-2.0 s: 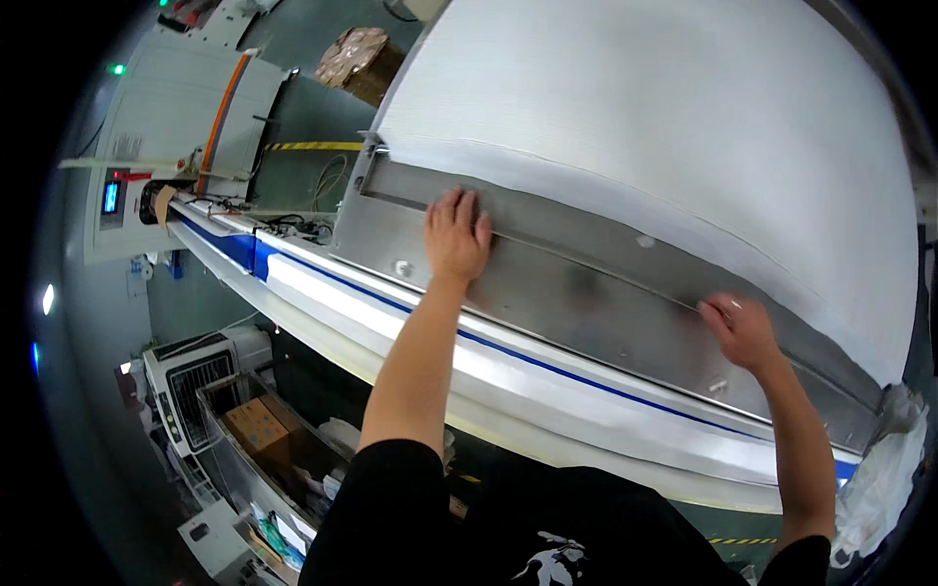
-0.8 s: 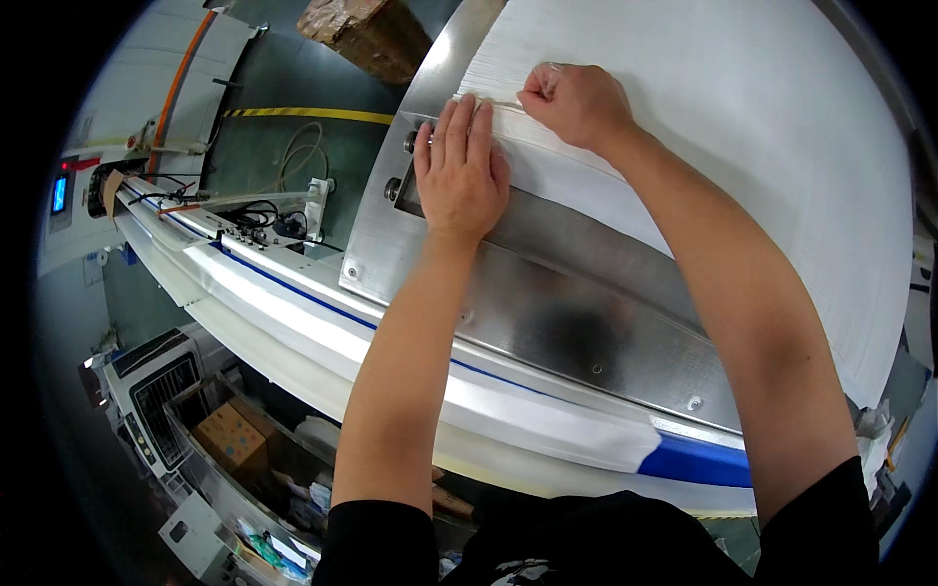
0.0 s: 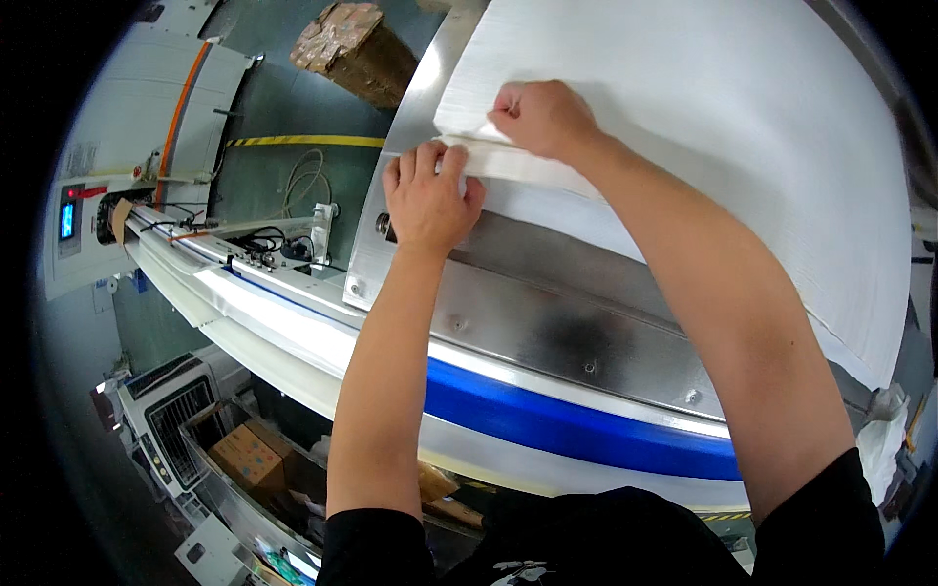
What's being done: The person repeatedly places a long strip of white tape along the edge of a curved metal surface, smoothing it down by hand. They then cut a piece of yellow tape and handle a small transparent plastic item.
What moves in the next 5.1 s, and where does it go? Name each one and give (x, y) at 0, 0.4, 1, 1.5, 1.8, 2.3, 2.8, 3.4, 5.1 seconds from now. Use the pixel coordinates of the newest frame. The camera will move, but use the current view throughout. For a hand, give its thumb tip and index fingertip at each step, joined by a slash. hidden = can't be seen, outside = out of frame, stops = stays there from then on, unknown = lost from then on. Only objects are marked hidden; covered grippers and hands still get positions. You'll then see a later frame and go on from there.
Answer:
long stack of folded white sheets: (623, 205) (666, 253) (748, 315) (742, 317) (770, 322) (649, 456) (603, 445) (654, 444) (381, 376)
left hand: (468, 181)/(462, 152) (425, 198)/(444, 153) (357, 153)/(358, 148) (361, 158)/(365, 156) (312, 161)/(331, 149) (336, 372)/(332, 370) (334, 359)/(330, 350) (492, 344)/(494, 326) (559, 260)/(540, 230)
right hand: (493, 118)/(503, 114) (748, 272)/(752, 271) (865, 371)/(866, 367) (877, 400)/(879, 386) (892, 420)/(897, 406) (839, 485)/(838, 477) (831, 483)/(832, 484) (818, 494)/(822, 487) (507, 122)/(513, 121)

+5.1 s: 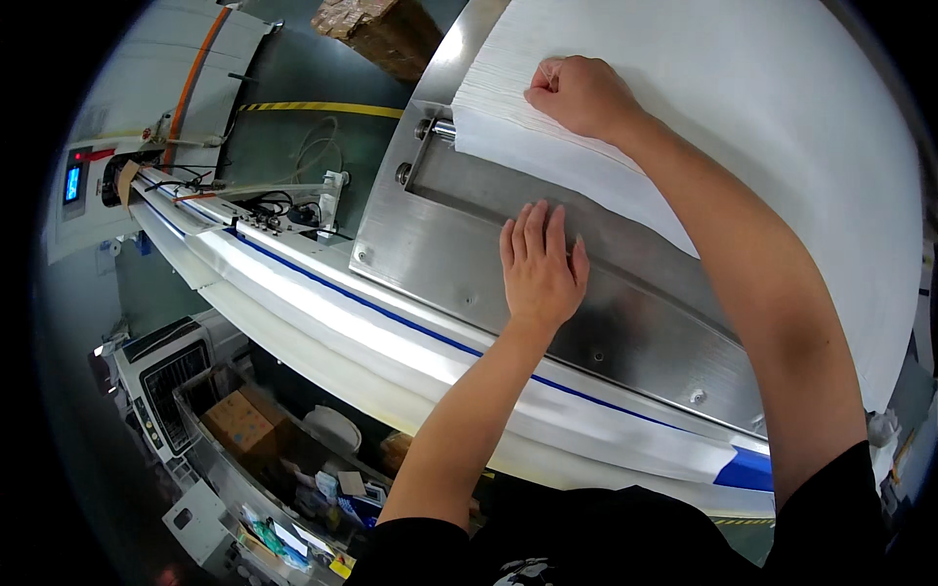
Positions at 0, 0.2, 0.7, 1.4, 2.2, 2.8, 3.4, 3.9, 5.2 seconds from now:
long stack of folded white sheets: hidden hidden (650, 196) (735, 279) (749, 323) (733, 393) (636, 456) (641, 445) (602, 417)
left hand: (576, 243)/(560, 210) (564, 227)/(548, 189) (501, 151)/(499, 126) (447, 150)/(474, 120) (376, 125)/(385, 112) (305, 220)/(324, 205) (345, 357)/(340, 348) (334, 301)/(327, 287) (521, 222)/(505, 193)
right hand: (536, 95)/(541, 95) (540, 92)/(544, 91) (539, 86)/(548, 85) (846, 349)/(839, 355) (865, 416)/(868, 405) (866, 476)/(870, 463) (812, 506)/(810, 501) (814, 513)/(814, 511) (798, 405)/(802, 403)

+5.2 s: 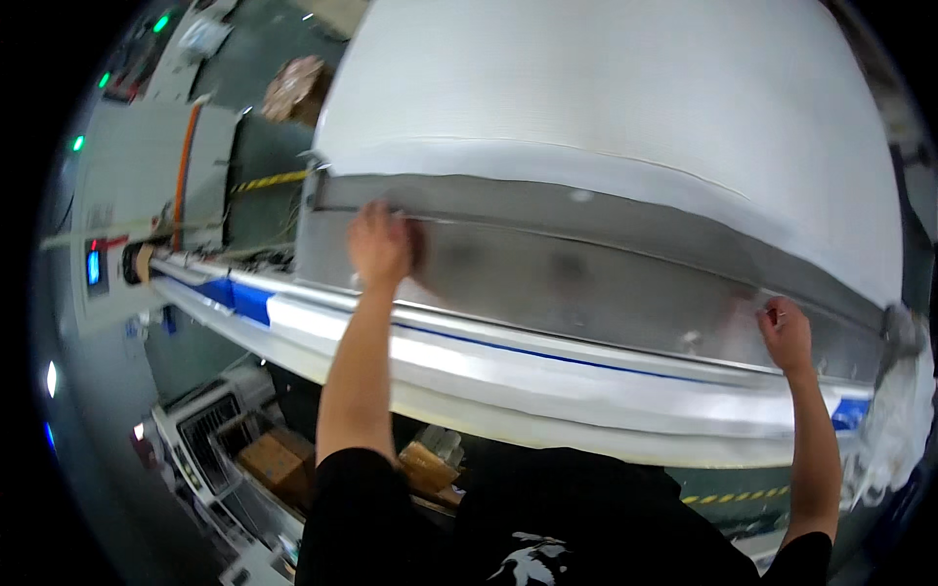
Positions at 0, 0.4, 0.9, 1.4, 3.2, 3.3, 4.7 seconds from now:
long stack of folded white sheets: hidden hidden hidden (458, 146) (490, 172) (519, 170) (725, 205)
left hand: (398, 220)/(382, 204) (423, 219)/(406, 200) (420, 217)/(402, 196) (358, 159)/(346, 137) (338, 201)/(339, 174) (333, 201)/(338, 170) (282, 171)/(295, 161)
right hand: (762, 314)/(769, 311) (437, 154)/(447, 149) (371, 123)/(379, 122) (374, 119)/(386, 116) (472, 158)/(492, 158) (536, 158)/(556, 162) (910, 328)/(910, 310)

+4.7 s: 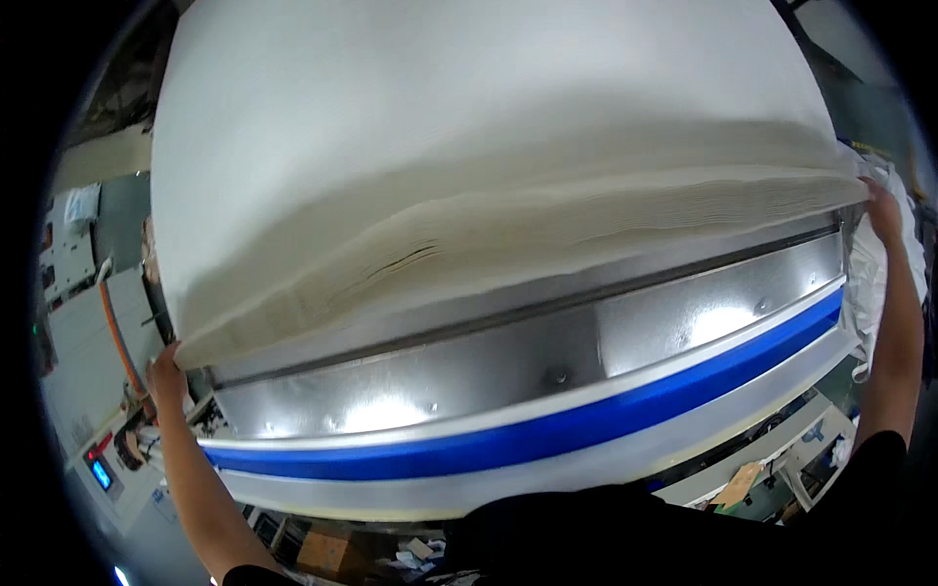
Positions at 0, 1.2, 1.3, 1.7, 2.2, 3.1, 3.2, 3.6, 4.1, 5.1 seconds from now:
long stack of folded white sheets: (520, 227) (492, 436) (524, 400) (551, 404) (196, 476) (196, 476) (196, 476) (196, 476) (196, 476) hidden
long stack of folded white sheets: hidden hidden hidden hidden hidden hidden hidden hidden (268, 286) (559, 208)
left hand: (175, 358)/(180, 341) (253, 460)/(249, 459) (251, 449)/(245, 442) (452, 400)/(457, 387) (364, 379)/(356, 361) (282, 348)/(265, 337) (282, 349)/(265, 337) (235, 336)/(212, 329) (218, 323)/(204, 317) (194, 337)/(194, 328)
right hand: (872, 202)/(866, 179) (841, 330)/(841, 328) (845, 331)/(844, 330) (796, 372)/(797, 352) (751, 342)/(762, 329) (203, 289)/(210, 279) (200, 285)/(206, 275) (202, 276)/(208, 266) (198, 288)/(204, 277) (789, 154)/(791, 160)

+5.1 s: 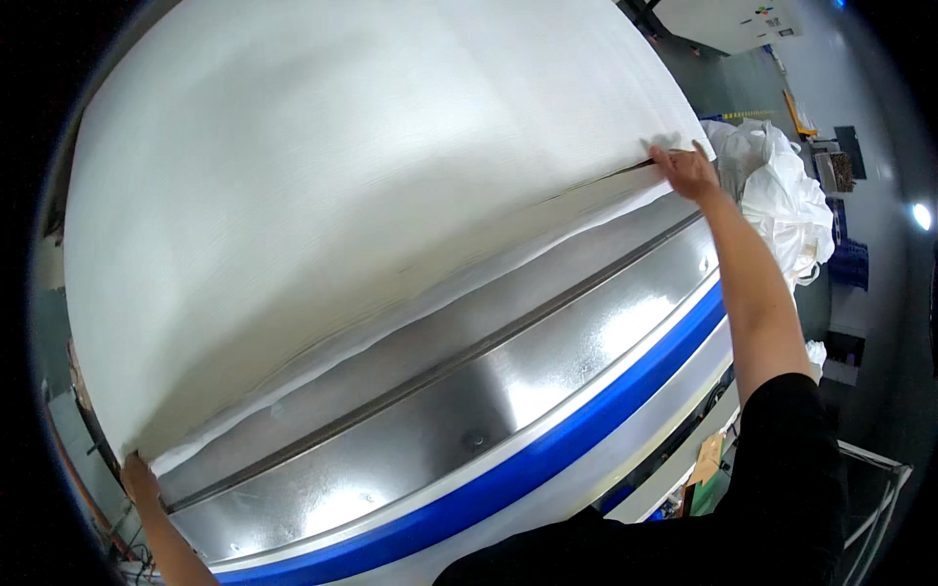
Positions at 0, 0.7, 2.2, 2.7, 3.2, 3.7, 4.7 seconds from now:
long stack of folded white sheets: (432, 281) (376, 310) (489, 455) (523, 443) (503, 446) (467, 516) outside
left hand: (137, 464)/(134, 454) (120, 483)/(120, 468) (220, 529)/(206, 516) (243, 517)/(233, 506) (300, 508)/(292, 496) (439, 515)/(442, 506) (482, 528)/(493, 512)
right hand: (658, 156)/(662, 161) (748, 160)/(735, 143) (755, 319)/(754, 314) (750, 304)/(758, 288) (708, 314)/(718, 293) (639, 356)/(638, 336) (439, 474)/(437, 502)

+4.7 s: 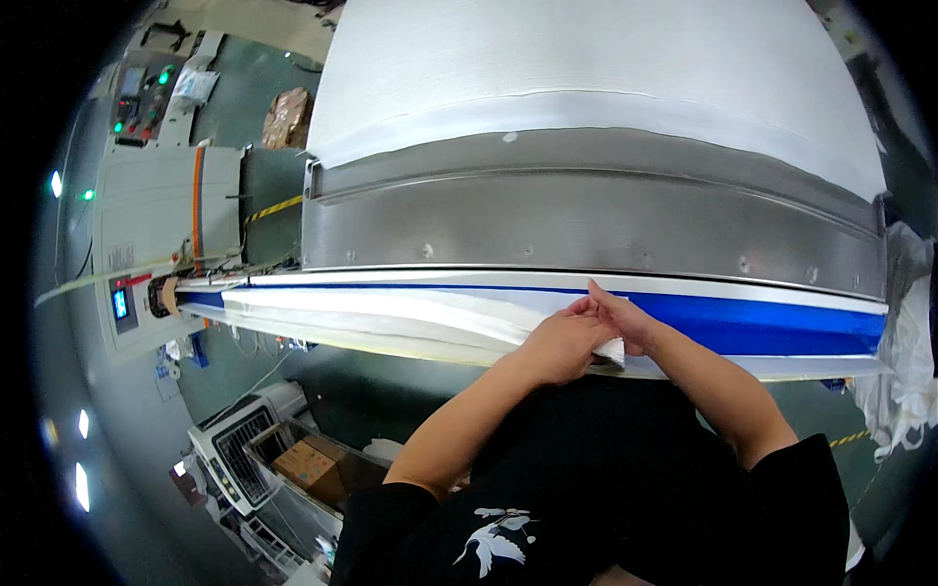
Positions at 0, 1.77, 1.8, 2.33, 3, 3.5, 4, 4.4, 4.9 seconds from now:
long stack of folded white sheets: (410, 315) (211, 264) (211, 264) hidden hidden hidden hidden hidden hidden
long stack of folded white sheets: hidden hidden hidden hidden (428, 126) (562, 126) (665, 140) (638, 135) (627, 150)
left hand: (594, 347)/(614, 335) (387, 189)/(376, 178) (387, 190)/(376, 179) (356, 172)/(339, 157) (337, 170)/(333, 157) (330, 168)/(333, 159) (301, 180)/(300, 173) (296, 176)/(300, 174) (262, 212)/(271, 201)
right hand: (590, 281)/(568, 312) (347, 122)/(357, 120) (346, 122)/(356, 119) (349, 118)/(356, 115) (359, 136)/(371, 131) (738, 119)/(749, 139) (864, 203)/(862, 193) (877, 217)/(874, 201) (929, 279)/(927, 256)

